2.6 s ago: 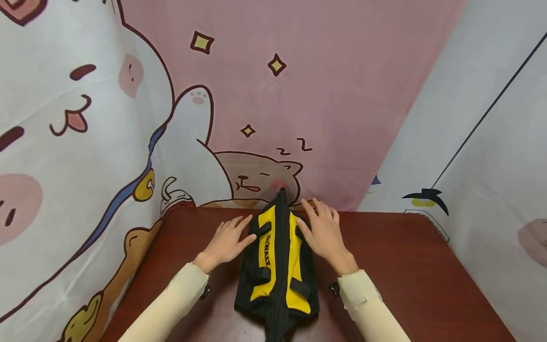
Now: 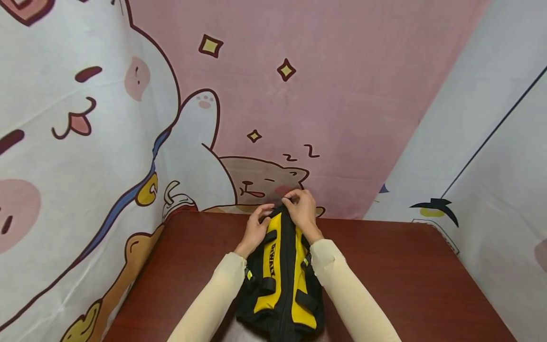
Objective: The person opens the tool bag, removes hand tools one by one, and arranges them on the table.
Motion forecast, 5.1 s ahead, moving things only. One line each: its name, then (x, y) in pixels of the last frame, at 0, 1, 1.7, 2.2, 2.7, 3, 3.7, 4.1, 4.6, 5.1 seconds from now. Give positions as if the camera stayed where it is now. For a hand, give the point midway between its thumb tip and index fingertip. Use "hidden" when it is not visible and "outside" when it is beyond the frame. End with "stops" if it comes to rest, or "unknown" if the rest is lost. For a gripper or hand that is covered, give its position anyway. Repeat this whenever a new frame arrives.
right hand: (291, 199) (294, 202) (294, 221) (293, 241) (293, 270) (292, 291) (293, 338) outside (305, 316) (305, 273)

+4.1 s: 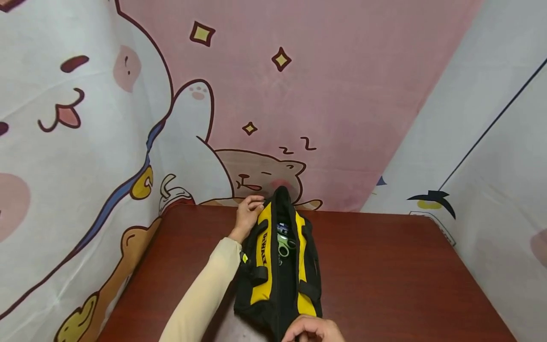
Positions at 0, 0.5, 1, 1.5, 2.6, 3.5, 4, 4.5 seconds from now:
left hand: (270, 203) (269, 203) (271, 215) (282, 236) (254, 230) (249, 233) (243, 233) (244, 233)
right hand: (294, 339) (300, 309) (300, 266) (299, 262) (317, 257) (330, 249) (336, 250) (335, 242)

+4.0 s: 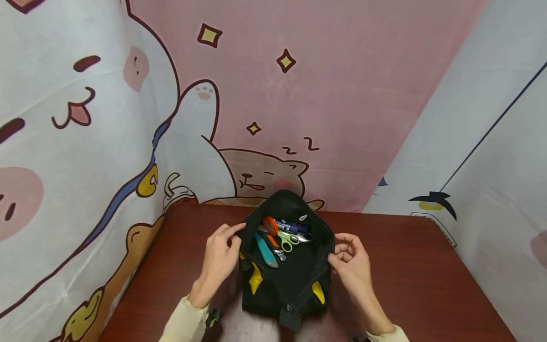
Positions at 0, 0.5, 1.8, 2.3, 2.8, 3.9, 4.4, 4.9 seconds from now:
right hand: (338, 248) (337, 241) (289, 193) (279, 214) (277, 222) stops

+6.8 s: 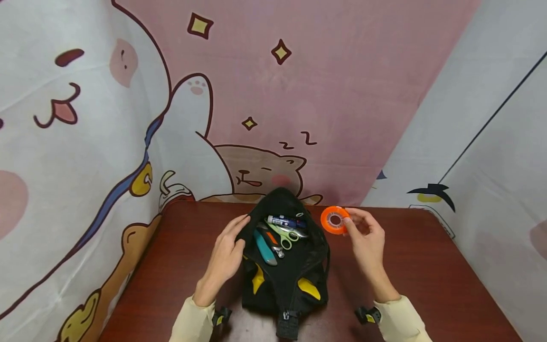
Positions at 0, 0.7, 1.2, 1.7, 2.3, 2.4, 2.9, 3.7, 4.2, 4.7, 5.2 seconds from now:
orange tape roll: (335, 220) (347, 243) (344, 256) (343, 258) stops
right hand: (352, 215) (362, 236) (357, 249) (355, 255) (353, 256) (353, 256) (357, 245) (326, 212) (300, 210) (285, 212) (277, 222)

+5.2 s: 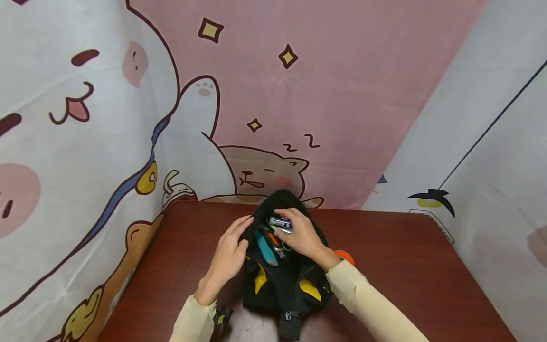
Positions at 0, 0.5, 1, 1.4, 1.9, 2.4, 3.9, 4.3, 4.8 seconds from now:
blue glue stick with white end: (282, 223) (279, 224) (279, 225) (279, 232) (281, 238) (282, 239) (288, 244) (298, 237) (337, 235)
right hand: (280, 223) (279, 227) (280, 227) (280, 231) (281, 238) (281, 240) (285, 228) (298, 221) (340, 217)

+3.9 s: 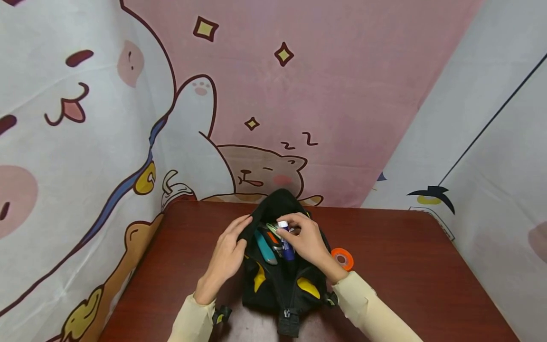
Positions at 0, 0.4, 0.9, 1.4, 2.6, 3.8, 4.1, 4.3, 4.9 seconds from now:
blue glue stick with white end: (286, 242) (296, 236) (335, 233) (355, 241) (359, 261) (360, 262) (361, 262) (360, 262) (357, 261)
right hand: (283, 227) (296, 219) (338, 216) (359, 225) (361, 248) stops

